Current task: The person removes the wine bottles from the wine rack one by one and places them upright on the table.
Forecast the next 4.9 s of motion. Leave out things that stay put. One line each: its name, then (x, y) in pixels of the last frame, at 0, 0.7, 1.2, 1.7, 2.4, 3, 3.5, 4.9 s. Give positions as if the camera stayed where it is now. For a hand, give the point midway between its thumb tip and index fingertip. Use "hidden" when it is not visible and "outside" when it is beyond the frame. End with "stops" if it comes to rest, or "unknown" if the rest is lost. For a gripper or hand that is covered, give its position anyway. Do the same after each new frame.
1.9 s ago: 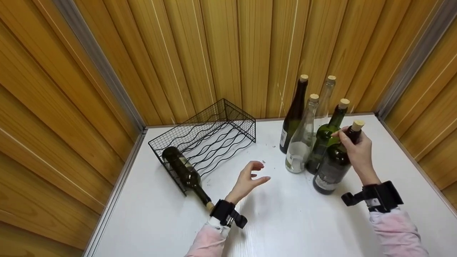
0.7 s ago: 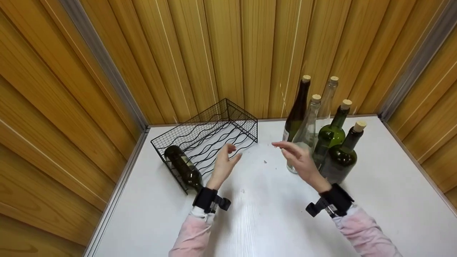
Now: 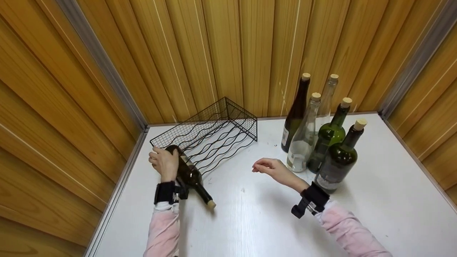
dark green wine bottle with cork: (188, 171) (188, 171) (188, 171) (187, 169) (190, 172) (199, 176) (217, 178) (261, 161)
left hand: (169, 150) (166, 160) stops
right hand: (259, 169) (230, 177) (208, 192) (197, 198) (207, 198) (223, 199) (247, 196) (294, 167)

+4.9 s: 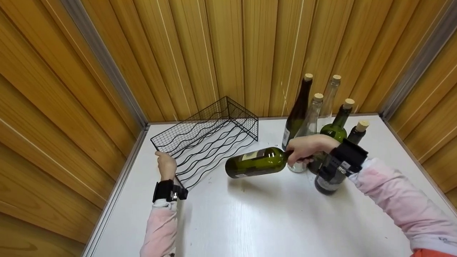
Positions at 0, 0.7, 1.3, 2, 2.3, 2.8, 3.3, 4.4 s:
left hand: (166, 158) (168, 158) (232, 142) (263, 164) (266, 169) (266, 173) (264, 171) (267, 160)
right hand: (295, 168) (296, 162) (298, 162) (298, 163) (298, 165) (299, 168) (285, 160) (287, 105)

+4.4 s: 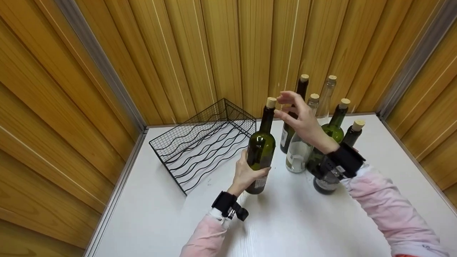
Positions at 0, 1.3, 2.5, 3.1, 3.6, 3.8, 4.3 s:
dark green wine bottle with cork: (261, 154) (275, 160) (307, 160) (308, 162) stops
left hand: (266, 161) (283, 166) (267, 163) (265, 162) (265, 163) (265, 162) (269, 161)
right hand: (284, 105) (275, 123) (310, 128) (313, 130) (313, 131) (313, 132) (315, 134)

